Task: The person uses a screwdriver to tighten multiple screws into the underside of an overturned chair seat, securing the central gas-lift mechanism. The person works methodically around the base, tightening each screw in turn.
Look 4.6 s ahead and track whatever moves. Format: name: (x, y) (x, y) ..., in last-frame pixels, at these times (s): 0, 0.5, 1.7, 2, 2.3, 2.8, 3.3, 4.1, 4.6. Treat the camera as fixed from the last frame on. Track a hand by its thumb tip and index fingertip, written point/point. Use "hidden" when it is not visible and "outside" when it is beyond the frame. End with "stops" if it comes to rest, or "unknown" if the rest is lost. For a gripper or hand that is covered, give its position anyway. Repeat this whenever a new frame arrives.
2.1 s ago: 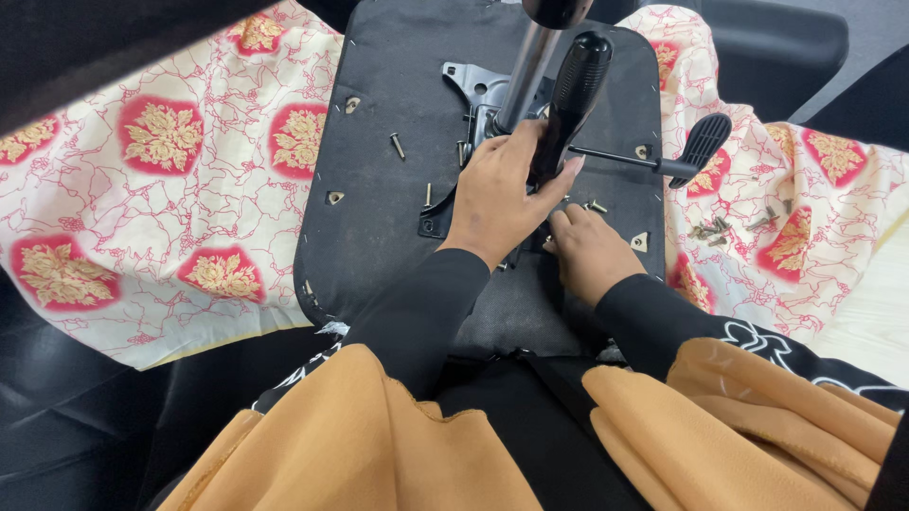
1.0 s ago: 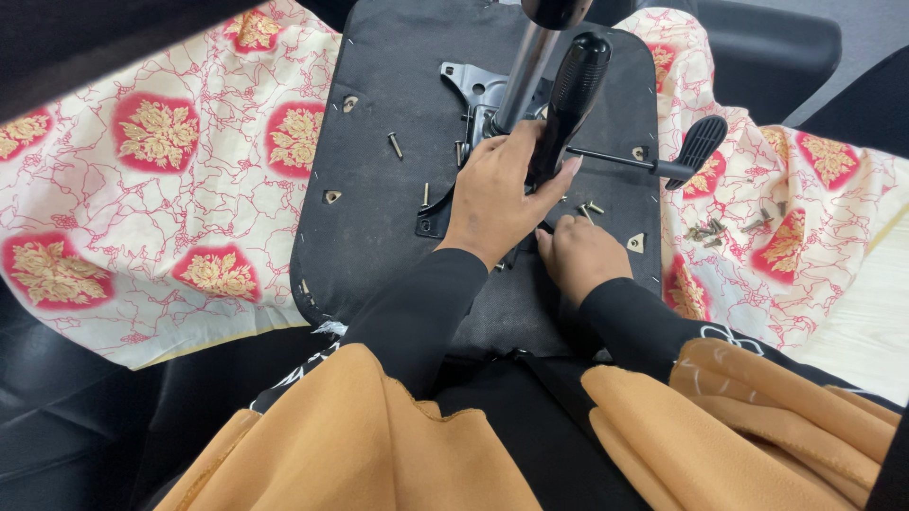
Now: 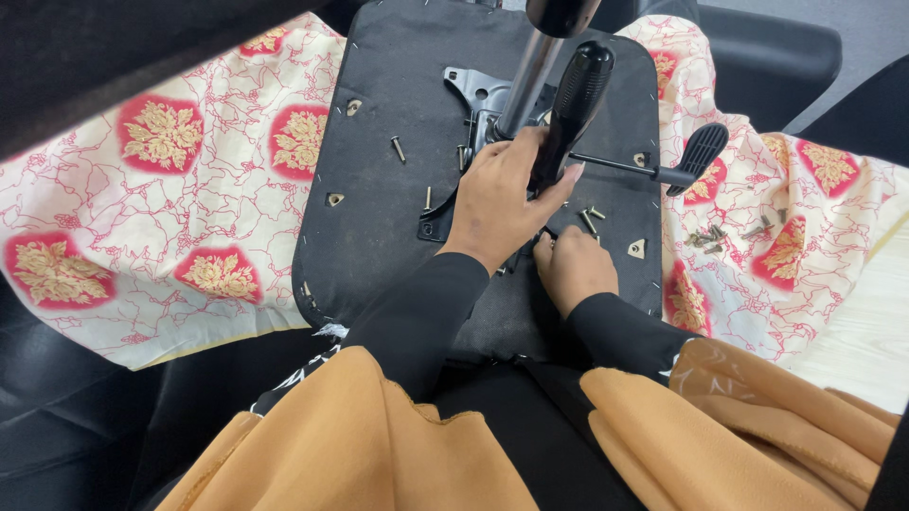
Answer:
black-handled screwdriver: (561, 138) (560, 139) (558, 136) (557, 137) (558, 137) (595, 148) (605, 155) (591, 145) (614, 127)
left hand: (576, 173)/(550, 140) (574, 174)/(549, 142) (574, 171)/(546, 139) (572, 173)/(545, 137) (575, 172)/(547, 140) (619, 175)/(601, 146) (623, 185)/(607, 164) (617, 178)/(597, 150) (622, 168)/(612, 110)
right hand: (543, 238)/(566, 253) (542, 238)/(565, 253) (542, 231)/(562, 251) (542, 236)/(548, 269) (539, 238)/(557, 251) (551, 258)/(545, 243) (552, 255)/(543, 236) (555, 255)/(546, 229) (557, 225)/(565, 214)

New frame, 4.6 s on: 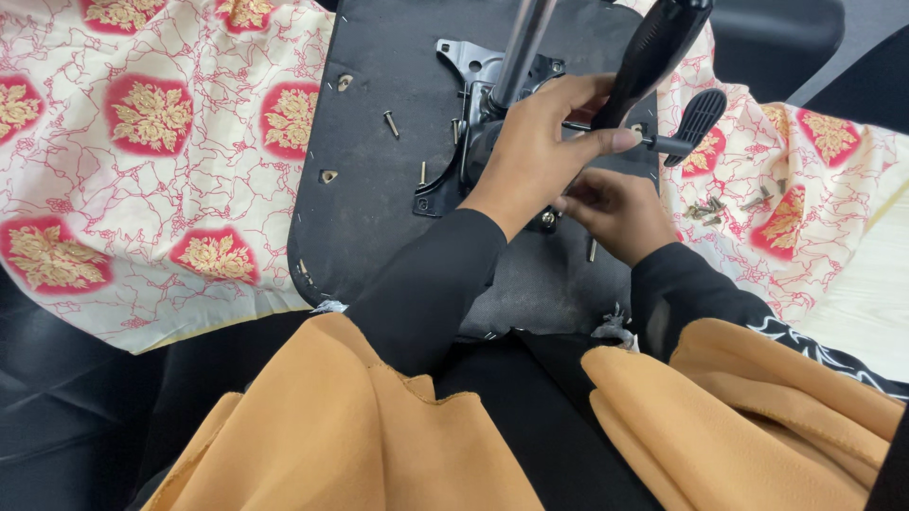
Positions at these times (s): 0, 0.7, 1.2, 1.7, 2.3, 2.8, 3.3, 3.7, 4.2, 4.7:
black-handled screwdriver: (622, 99) (628, 123) (629, 133) (629, 126) (624, 138) (626, 140) (608, 127) (601, 143) (606, 134) (627, 138)
left hand: (631, 142)/(620, 80) (631, 148)/(629, 93) (639, 162)/(623, 118) (638, 159)/(621, 106) (638, 170)/(622, 118) (631, 175)/(626, 123) (608, 160)/(620, 108) (622, 188)/(604, 140) (614, 170)/(584, 130) (616, 164)/(630, 111)
right hand: (561, 204)/(569, 192) (565, 203)/(562, 187) (568, 201)/(569, 182) (568, 205)/(569, 191) (561, 190)/(574, 177) (567, 193)/(573, 172) (568, 198)/(564, 186) (565, 197)/(572, 185) stops

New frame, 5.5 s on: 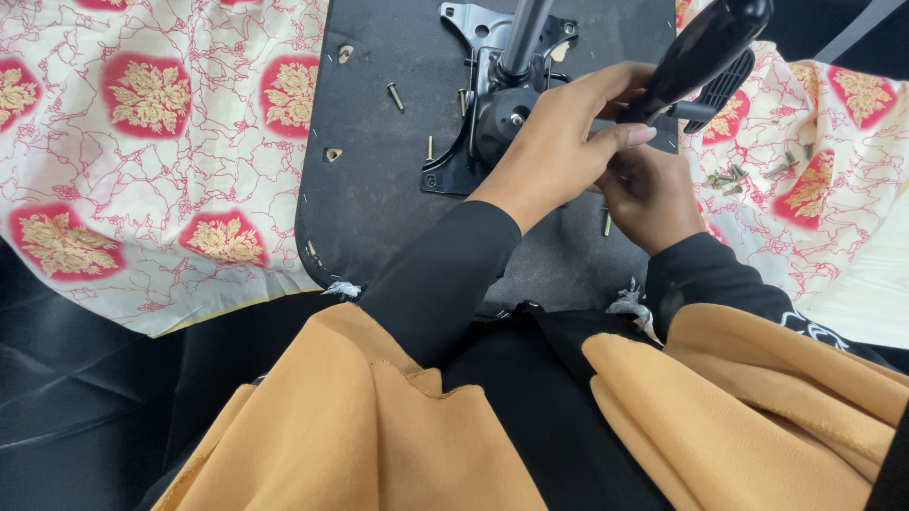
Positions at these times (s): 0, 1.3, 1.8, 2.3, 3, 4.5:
black-handled screwdriver: (655, 97) (629, 86) (620, 99) (672, 104) (723, 228) (640, 292)
left hand: (643, 133)/(654, 73) (638, 127)/(643, 80) (620, 137)/(660, 74) (603, 145)/(622, 107) (553, 206)/(558, 187) (559, 208)/(562, 189)
right hand: (593, 170)/(596, 156) (571, 168)/(579, 161) (583, 174)/(579, 158) (663, 181)/(648, 191) (628, 218)/(627, 207) (616, 261)/(601, 242)

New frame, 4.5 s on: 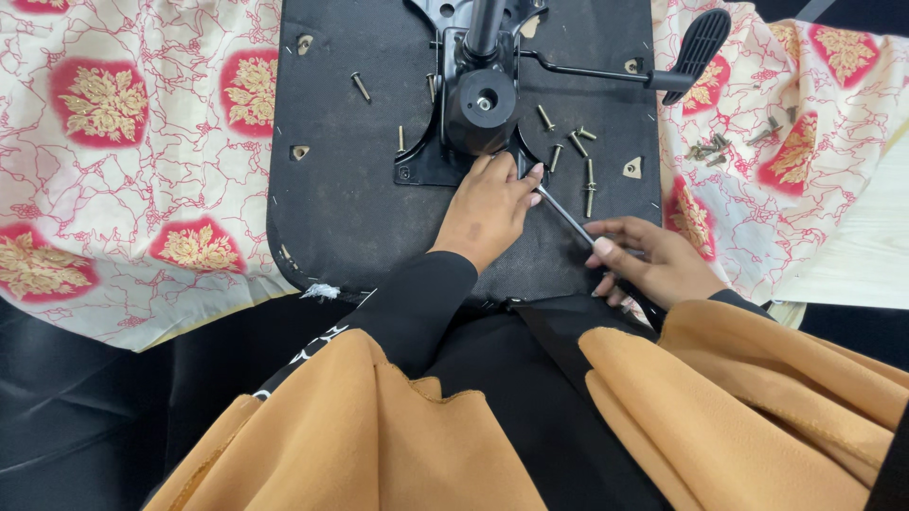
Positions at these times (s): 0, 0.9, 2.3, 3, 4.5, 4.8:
black-handled screwdriver: (625, 278) (626, 252) (603, 253) (618, 263) (608, 257) (607, 256)
left hand: (540, 195)/(542, 174) (535, 194)/(538, 170) (545, 174)/(535, 170) (544, 184)/(539, 172) (540, 192)/(538, 166) (534, 195)/(543, 167)

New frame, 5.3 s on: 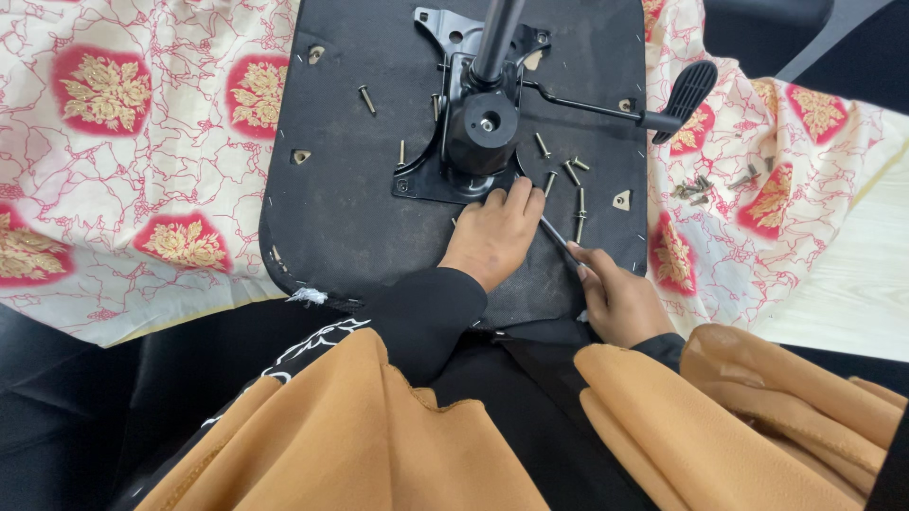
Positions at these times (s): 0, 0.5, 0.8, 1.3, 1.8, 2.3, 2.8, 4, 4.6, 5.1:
black-handled screwdriver: (584, 275) (588, 269) (586, 275) (607, 274) (593, 277) (585, 280) (588, 281) (593, 273) (596, 271) (607, 260)
left hand: (523, 220)/(531, 192) (535, 217)/(533, 192) (533, 221)/(532, 195) (530, 222)/(530, 194) (531, 223)/(530, 193) (535, 208)/(527, 194) (531, 203)/(522, 187) (530, 209)/(529, 182) (531, 208)/(529, 190) (524, 209)/(523, 191)
right hand: (583, 277)/(575, 248) (583, 277)/(575, 251) (581, 279)/(572, 251) (584, 265)/(572, 243) (579, 275)/(572, 249) (577, 278)/(571, 251) (585, 281)/(574, 250) (585, 275)/(576, 249) (586, 273)/(577, 248) (592, 258)/(582, 242)

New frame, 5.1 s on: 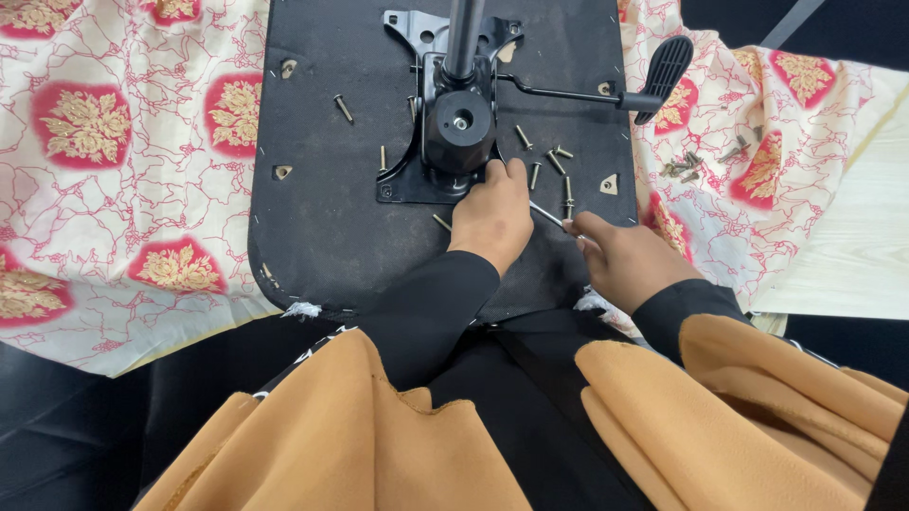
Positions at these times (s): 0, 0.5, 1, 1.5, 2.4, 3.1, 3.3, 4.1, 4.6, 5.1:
black-handled screwdriver: (596, 246) (586, 259) (591, 251) (586, 251) (582, 239) (585, 233) (583, 229) (590, 235) stops
left hand: (510, 201)/(507, 183) (495, 188)/(491, 169) (505, 189)/(504, 182) (520, 200)/(515, 182) (520, 193)/(515, 166) (520, 202)/(521, 164) (516, 205)/(525, 168) (519, 200)/(527, 182) (517, 202)/(524, 191) (517, 201)/(532, 198)
right hand: (581, 245)/(570, 229) (576, 258)/(567, 235) (577, 251)/(570, 227) (572, 249)/(566, 225) (566, 231)/(554, 213) (568, 228)/(557, 210) (569, 228)/(561, 207) (563, 223)/(584, 224) stops

